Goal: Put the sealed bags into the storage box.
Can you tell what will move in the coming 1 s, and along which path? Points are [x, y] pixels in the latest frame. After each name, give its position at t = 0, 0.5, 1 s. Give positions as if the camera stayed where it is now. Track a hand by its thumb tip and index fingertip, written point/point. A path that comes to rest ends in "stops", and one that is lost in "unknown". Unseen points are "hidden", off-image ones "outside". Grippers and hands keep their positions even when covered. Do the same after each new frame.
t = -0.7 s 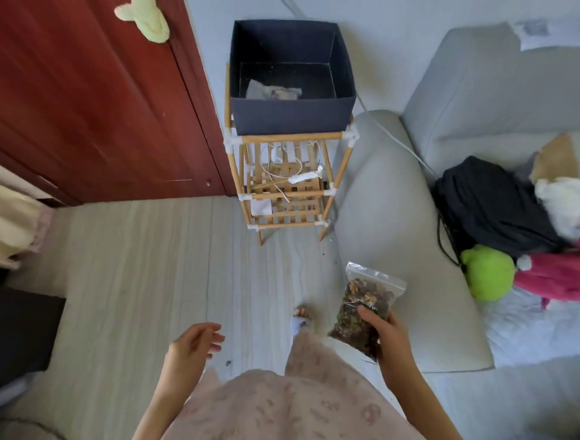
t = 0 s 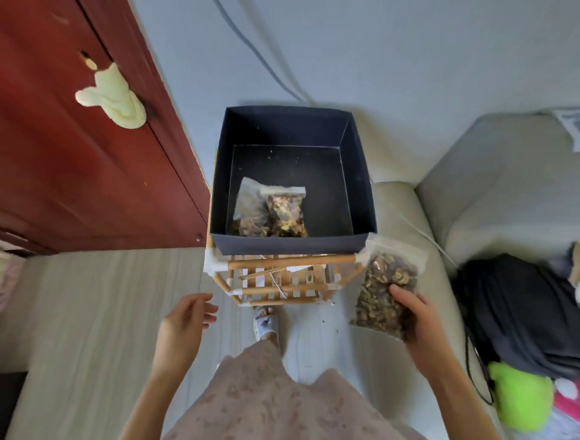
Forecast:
clear zip bag of dried herbs: [388, 289] [324, 193] [321, 213]
left hand: [197, 301]/[212, 298] [216, 179]/[215, 159] [214, 179]/[215, 158]
right hand: [389, 293]/[378, 280] [319, 187]/[334, 181] [322, 205]/[329, 207]

